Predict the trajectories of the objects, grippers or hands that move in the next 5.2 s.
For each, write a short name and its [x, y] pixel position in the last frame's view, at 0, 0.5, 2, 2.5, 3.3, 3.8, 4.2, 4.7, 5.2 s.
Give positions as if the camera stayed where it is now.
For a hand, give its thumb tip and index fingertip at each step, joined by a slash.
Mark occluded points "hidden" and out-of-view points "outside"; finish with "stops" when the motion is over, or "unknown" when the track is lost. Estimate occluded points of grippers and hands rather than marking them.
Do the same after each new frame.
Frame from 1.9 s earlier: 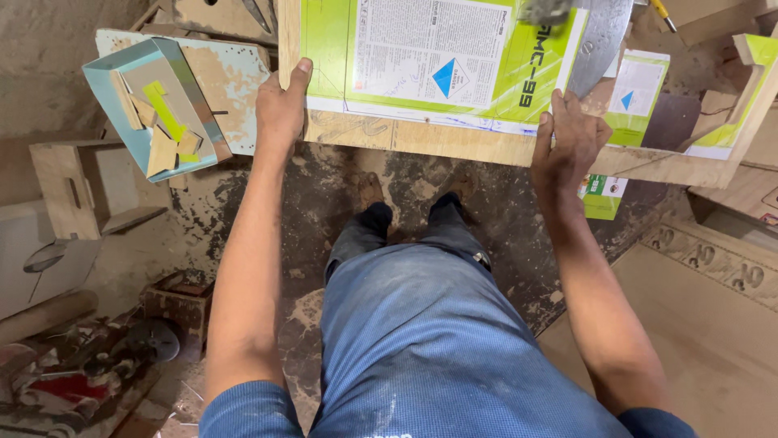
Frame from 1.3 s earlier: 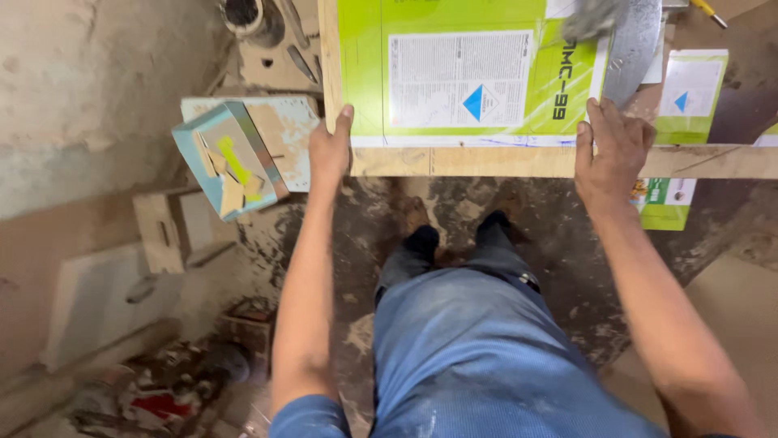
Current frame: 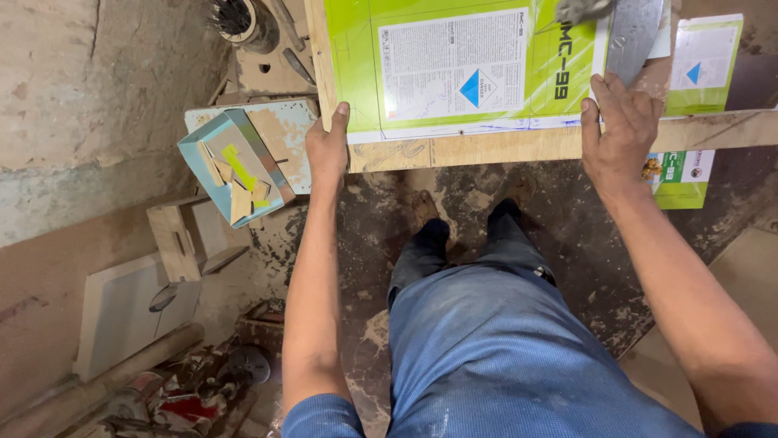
plywood board with green printed carton template: [455, 51] [457, 49] [450, 38] [451, 34] [452, 44] [456, 48] [454, 44] [457, 38] [459, 36]
left hand: [342, 106]/[345, 111] [342, 103]/[346, 108] [341, 112]/[340, 117] [338, 90]/[337, 98] [335, 87]/[340, 90] [337, 82]/[342, 88] [334, 78]/[340, 86] [338, 81]/[341, 92] [337, 77]/[344, 83]
right hand: [591, 107]/[596, 84] [592, 109]/[598, 84] [590, 101]/[596, 79] [590, 93]/[596, 72] [596, 93]/[600, 71] [598, 92]/[602, 68] [601, 89]/[604, 64] stops

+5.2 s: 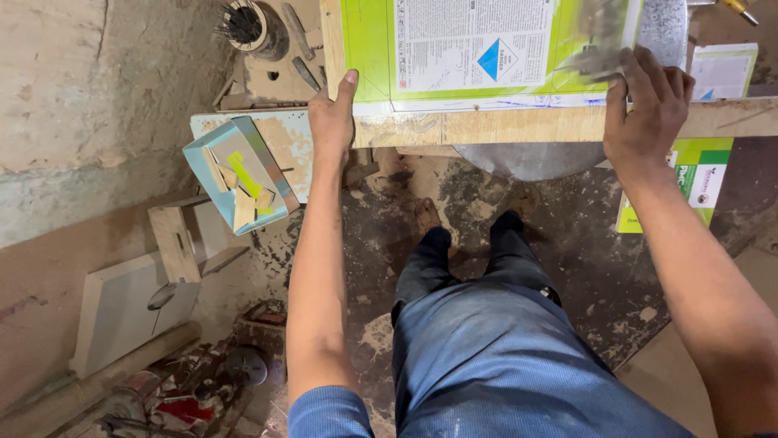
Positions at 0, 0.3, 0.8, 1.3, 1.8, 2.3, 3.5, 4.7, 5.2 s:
plywood board with green printed carton template: [474, 34] [475, 36] [474, 38] [478, 40] [468, 51] [462, 55] [408, 59] [425, 105] [416, 100]
left hand: [351, 75]/[357, 82] [353, 76]/[357, 85] [352, 73]/[360, 84] [353, 70]/[359, 77] [358, 108]/[362, 109] [374, 139]/[377, 138] [391, 174]/[388, 166] [225, 175]/[238, 187] [233, 178]/[253, 201]
right hand: [623, 89]/[624, 68] [629, 84]/[628, 65] [627, 81]/[627, 60] [634, 76]/[634, 54] [658, 54]/[653, 26] [675, 42]/[683, 3] [534, 110]/[594, 62] [578, 83]/[592, 50] [571, 79]/[588, 40]

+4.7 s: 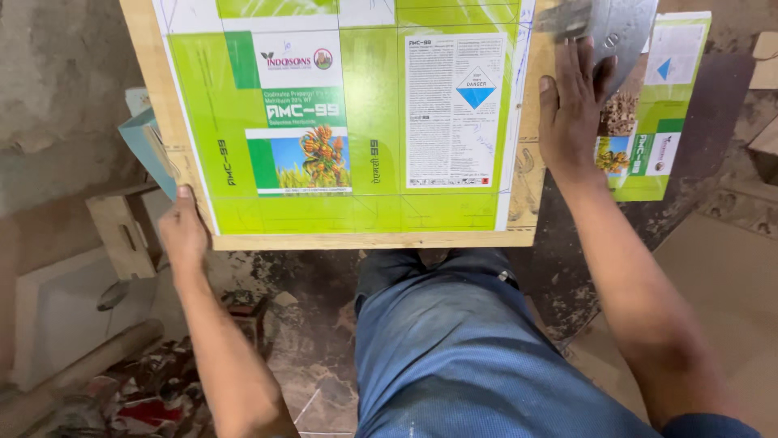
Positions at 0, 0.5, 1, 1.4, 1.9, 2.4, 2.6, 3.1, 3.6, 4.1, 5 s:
plywood board with green printed carton template: [383, 103] [372, 99] [375, 94] [375, 92] [373, 89] [372, 86] [370, 86] [373, 92] [363, 91] [371, 88] [373, 83]
left hand: [176, 188]/[195, 195] [186, 191]/[212, 210] [185, 187]/[207, 198] [191, 192]/[215, 202] [186, 195]/[211, 204] [193, 186]/[215, 197] [191, 190]/[213, 198] [193, 210]/[215, 216] [193, 199]/[217, 204] [192, 192]/[216, 198] [194, 189]/[221, 203]
right hand: [546, 77]/[561, 39] [538, 71]/[557, 27] [539, 69]/[558, 24] [539, 68]/[555, 22] [542, 61]/[557, 16] [541, 55]/[556, 10] [542, 52]/[553, 14] [541, 56]/[551, 18] [541, 51]/[547, 27] [547, 52]/[554, 22] [552, 42]/[552, 14]

